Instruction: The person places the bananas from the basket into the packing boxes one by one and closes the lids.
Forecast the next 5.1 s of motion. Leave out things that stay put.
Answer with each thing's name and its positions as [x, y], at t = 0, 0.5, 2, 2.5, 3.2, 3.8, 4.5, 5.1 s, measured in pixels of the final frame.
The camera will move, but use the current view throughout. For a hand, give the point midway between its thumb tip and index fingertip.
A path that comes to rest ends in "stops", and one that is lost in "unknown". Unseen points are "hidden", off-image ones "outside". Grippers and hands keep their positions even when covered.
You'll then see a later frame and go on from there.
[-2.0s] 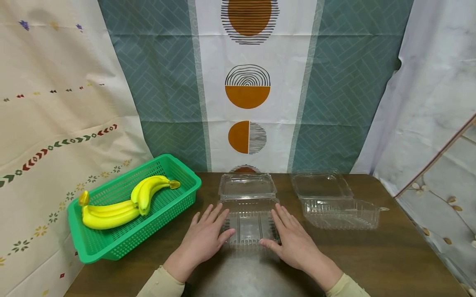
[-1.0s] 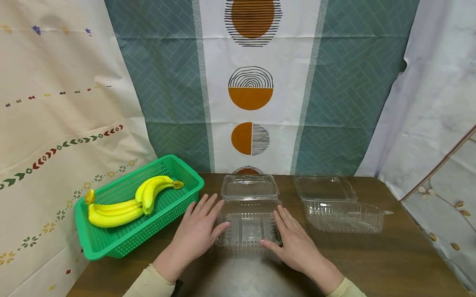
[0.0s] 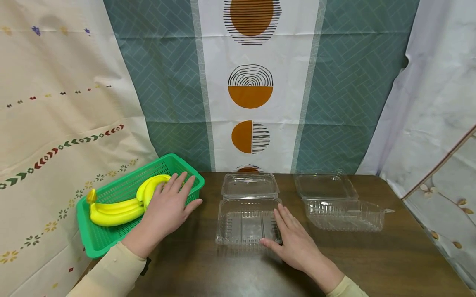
bunch of yellow bananas: [151, 185] [151, 185] [151, 185] [151, 185] [151, 185] [157, 184] [158, 184] [162, 185]
left hand: [194, 190] [180, 183] [157, 176] [153, 177] [151, 179] [152, 184] [152, 185] unknown

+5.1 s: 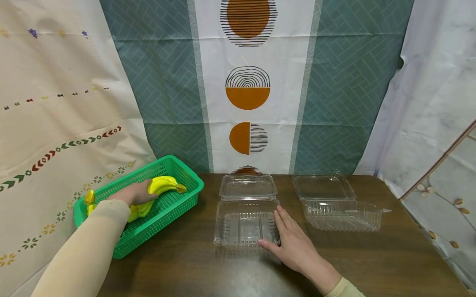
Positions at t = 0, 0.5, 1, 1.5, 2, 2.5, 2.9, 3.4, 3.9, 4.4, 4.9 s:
bunch of yellow bananas: [159, 186] [163, 187] [164, 186] [163, 184] [161, 181] [162, 173] [164, 169] [170, 166] [185, 164] [201, 167] [218, 175]

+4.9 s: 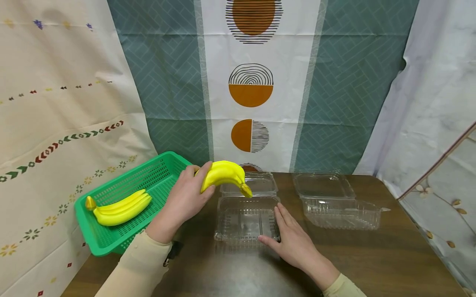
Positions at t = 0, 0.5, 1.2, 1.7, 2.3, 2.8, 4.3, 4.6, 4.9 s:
bunch of yellow bananas: [221, 172] [231, 177] [240, 187] [244, 195] [249, 202] [251, 203] [253, 209] stops
left hand: [209, 175] [219, 180] [229, 189] [234, 197] [239, 203] [241, 204] [244, 209] stops

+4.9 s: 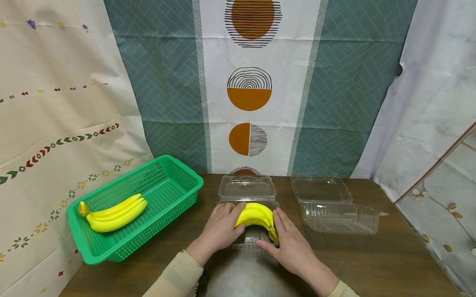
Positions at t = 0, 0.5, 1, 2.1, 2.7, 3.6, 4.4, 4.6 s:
left hand: [242, 214] [244, 215] [245, 210] [224, 194] [223, 194] [224, 194] [225, 191] [226, 189]
right hand: [264, 226] [264, 226] [264, 226] [270, 201] [271, 197] [268, 195] unknown

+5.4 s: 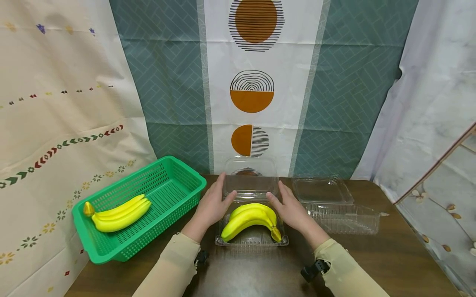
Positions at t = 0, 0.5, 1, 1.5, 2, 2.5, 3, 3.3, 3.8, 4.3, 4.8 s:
bunch of yellow bananas: [250, 214] [250, 214] [250, 214] [250, 214] [250, 214] [250, 214] [249, 211] [250, 206] [250, 204] [252, 203] [252, 200]
left hand: [228, 183] [227, 179] [225, 177] [223, 179] [222, 183] [222, 192] [223, 192] [224, 191] [225, 196] [226, 199] [228, 201]
right hand: [272, 187] [274, 184] [275, 183] [276, 184] [280, 188] [280, 192] [278, 187] [278, 184] [280, 189] [281, 196] [279, 199]

